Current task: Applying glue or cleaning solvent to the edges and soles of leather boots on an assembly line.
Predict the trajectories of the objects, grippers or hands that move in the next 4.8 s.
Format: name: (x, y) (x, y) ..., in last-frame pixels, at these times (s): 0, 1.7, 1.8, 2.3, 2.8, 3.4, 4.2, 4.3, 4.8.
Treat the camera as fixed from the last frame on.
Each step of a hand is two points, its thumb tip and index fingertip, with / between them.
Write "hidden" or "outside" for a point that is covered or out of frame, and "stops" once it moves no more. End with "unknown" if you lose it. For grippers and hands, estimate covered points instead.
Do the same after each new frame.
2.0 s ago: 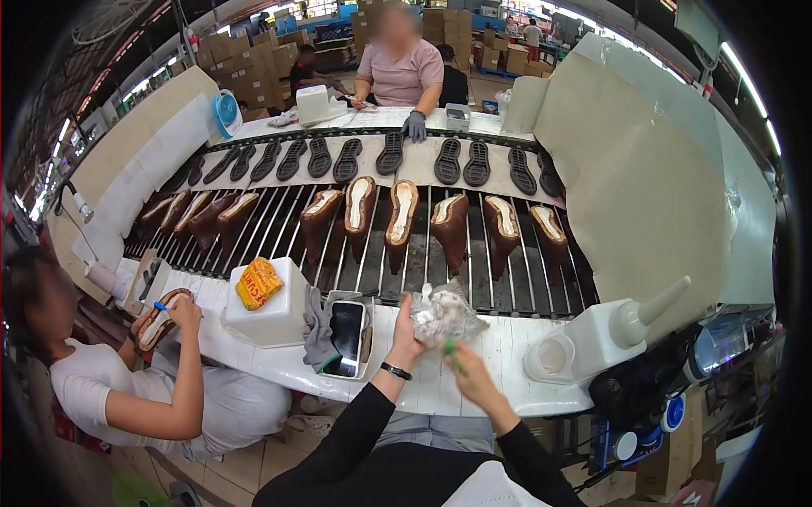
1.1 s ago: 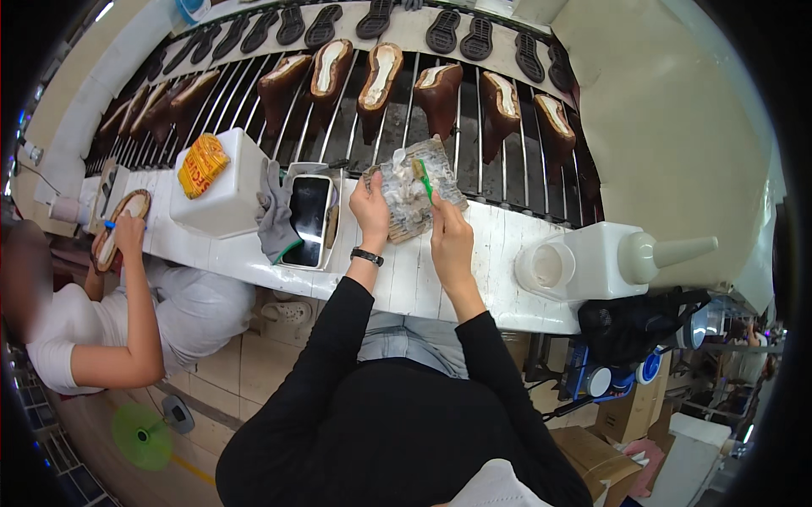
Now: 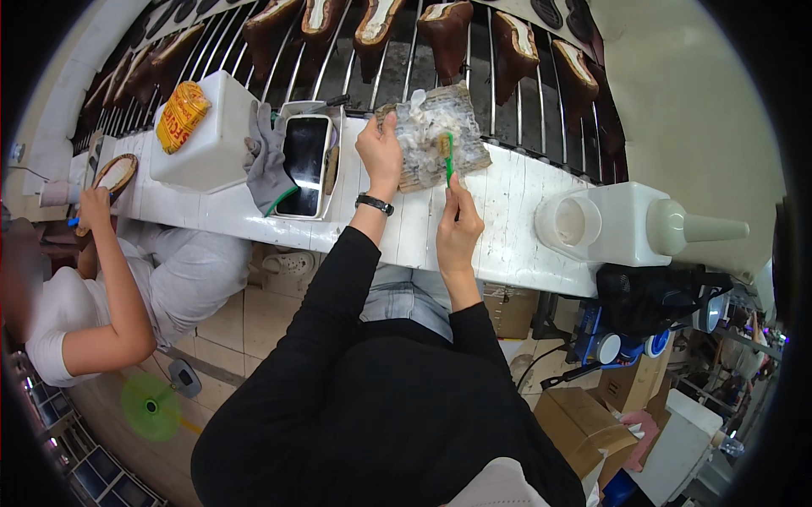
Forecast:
green toothbrush: (449, 165) (460, 157) (458, 170) (463, 164) (461, 184) (513, 212) (509, 172) (506, 185) (495, 190)
glue-stained cardboard piece: (431, 137) (433, 143) (435, 139) (436, 135) (435, 137) (439, 134) (490, 152) (490, 153) (472, 152)
left hand: (392, 112)/(390, 129) (393, 116)/(391, 120) (392, 114)/(390, 124) (394, 111)/(388, 130) (394, 112)/(388, 131) (404, 108)/(400, 102) (484, 178)/(499, 159) (487, 179)/(501, 160) (462, 151)/(469, 132)
right hand: (452, 194)/(453, 175) (458, 179)/(460, 171) (457, 190)/(457, 185) (462, 190)/(464, 186) (459, 208)/(463, 201) (511, 220)/(506, 209) (510, 193)/(506, 183) (506, 201)/(502, 191) (508, 211)/(499, 204)

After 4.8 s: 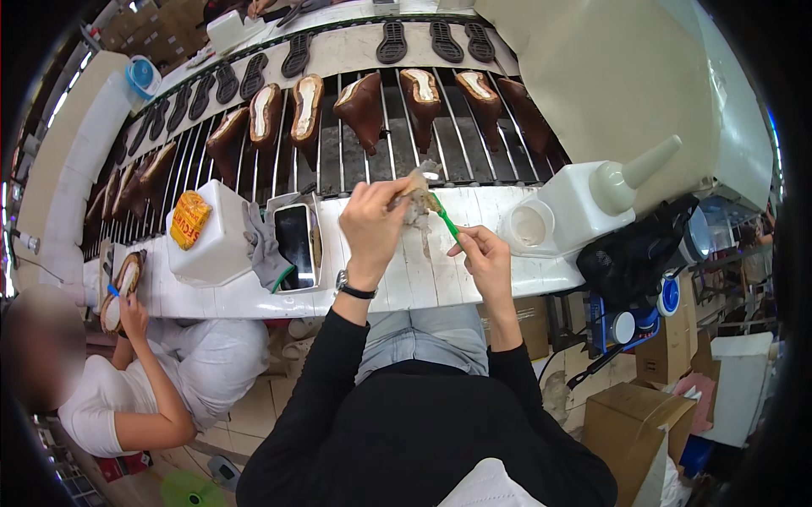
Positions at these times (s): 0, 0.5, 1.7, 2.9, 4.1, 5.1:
green toothbrush: (448, 222) (433, 224) (456, 241) (441, 226) (465, 254) (440, 235)
glue-stained cardboard piece: (414, 196) (406, 213) (413, 197) (411, 217) (402, 215) (402, 215)
left hand: (406, 199)/(405, 182) (375, 193)/(368, 187) (357, 184)/(352, 185) (361, 205)/(359, 206) (360, 217)/(356, 213) (429, 239)/(424, 241)
right hand: (463, 235)/(456, 232) (443, 234)/(436, 233) (467, 259)/(462, 253) (455, 247)/(454, 236) (467, 269)/(464, 258) (440, 257)/(448, 255)

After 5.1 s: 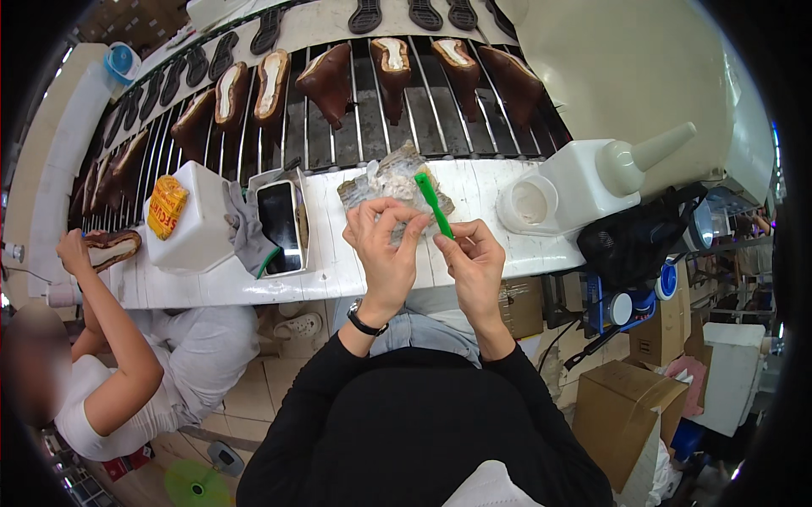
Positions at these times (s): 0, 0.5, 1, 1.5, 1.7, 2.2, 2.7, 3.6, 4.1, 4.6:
green toothbrush: (438, 213) (457, 205) (483, 199) (486, 204) (485, 209) (468, 203) (470, 195) hidden hidden (599, 20)
left hand: (427, 219)/(421, 221) (365, 204)/(367, 201) (347, 194)/(335, 179) (343, 191)/(334, 195) (346, 193)/(334, 200) (337, 198)/(332, 201) (330, 202)/(334, 201) (315, 208)/(317, 211) (323, 202)/(326, 209) (370, 154)/(367, 160)
right hand: (439, 237)/(447, 235) (465, 220)/(454, 219) (487, 219)/(482, 217) (486, 216)/(472, 213) (492, 216)/(469, 213) (474, 224)/(461, 228) (465, 204)/(462, 207) unknown

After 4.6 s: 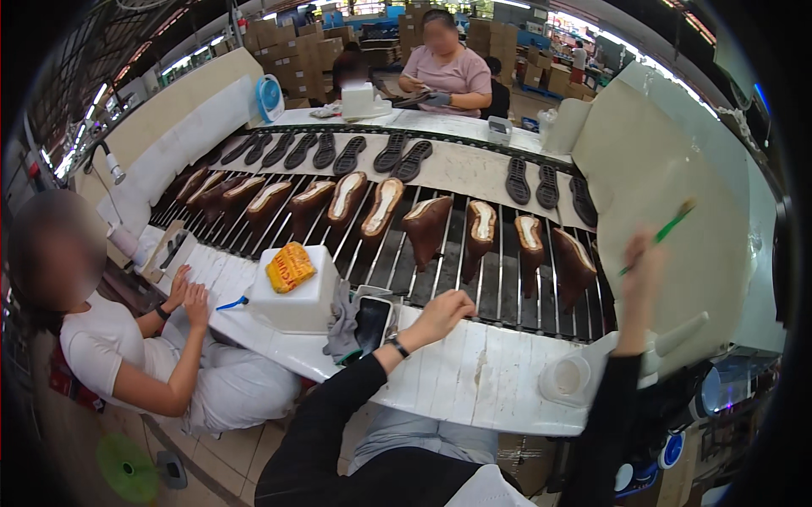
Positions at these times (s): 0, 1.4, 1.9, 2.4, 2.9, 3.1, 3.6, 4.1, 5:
green toothbrush: (662, 233) (495, 334) (501, 334) (508, 336) (506, 345) (505, 345) (503, 342) (505, 338) (488, 339)
left hand: (470, 309)/(465, 312) (479, 329)/(475, 330) (481, 323)/(475, 326) (480, 337)/(471, 333) (485, 345)/(478, 332) (484, 343)/(478, 332) (483, 345)/(479, 332) stops
right hand: (643, 222)/(641, 241) (482, 343)/(482, 339) (487, 342)/(485, 335) (492, 342)/(488, 340) (489, 345)/(486, 344) (489, 346)/(487, 343) (489, 345)/(489, 346) (493, 343)/(492, 345) (481, 347)/(483, 346)

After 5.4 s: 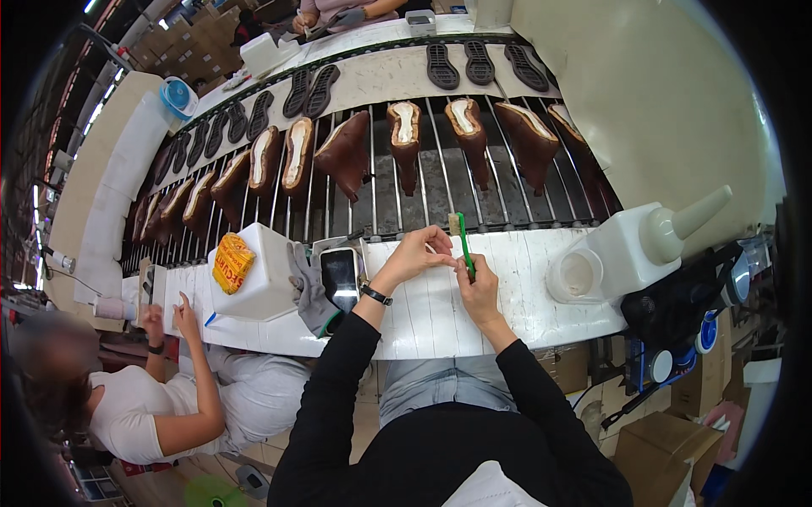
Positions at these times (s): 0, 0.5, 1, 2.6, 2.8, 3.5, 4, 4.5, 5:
green toothbrush: (464, 248) (495, 246) (492, 249) (448, 245) (493, 219) (591, 278) (581, 291) (589, 283) (516, 356)
brown leather boot: (297, 157) (297, 157) (297, 157) (344, 110) (411, 244) (409, 315) (419, 326) (459, 337) (477, 335)
left hand: (454, 260)/(447, 247) (333, 115)/(349, 142) (358, 145)/(321, 131) (333, 129)/(255, 70) (374, 269)/(322, 147) (460, 323)/(421, 276) (466, 345)/(433, 297) (438, 365)/(419, 302) (505, 357)/(461, 339)
right hand: (458, 262)/(462, 260) (476, 256)/(470, 259) (475, 256)/(471, 249) (447, 221)/(412, 218) (481, 230)/(443, 216) (604, 303)/(604, 291) (595, 309)/(596, 303) (593, 306)/(593, 300) (526, 357)/(526, 347)

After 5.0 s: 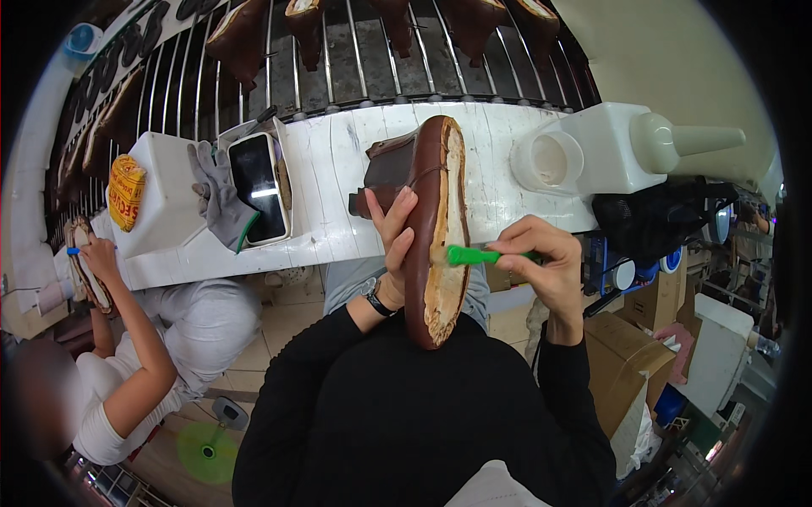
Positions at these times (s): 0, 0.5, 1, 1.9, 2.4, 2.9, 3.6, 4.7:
green toothbrush: (485, 256) (481, 180) (484, 189) (474, 264) (472, 297) (481, 262) (481, 135) (565, 173)
brown leather boot: (429, 226) (436, 224) (435, 224) (428, 228) (419, 225) (415, 240) (432, 159) (418, 120)
left hand: (468, 255)/(413, 235) (475, 252)/(436, 224) (473, 254)/(432, 228) (471, 252)/(417, 226) (468, 240)/(401, 195) (454, 254)/(422, 177) (411, 227)/(450, 161) (400, 154)/(400, 120)
right hand: (498, 258)/(497, 245) (497, 194)/(497, 193) (502, 190)/(503, 192) (495, 272)/(493, 255) (492, 284)/(490, 280) (498, 265)/(499, 254) (522, 150)/(531, 123) (578, 196)/(586, 191)

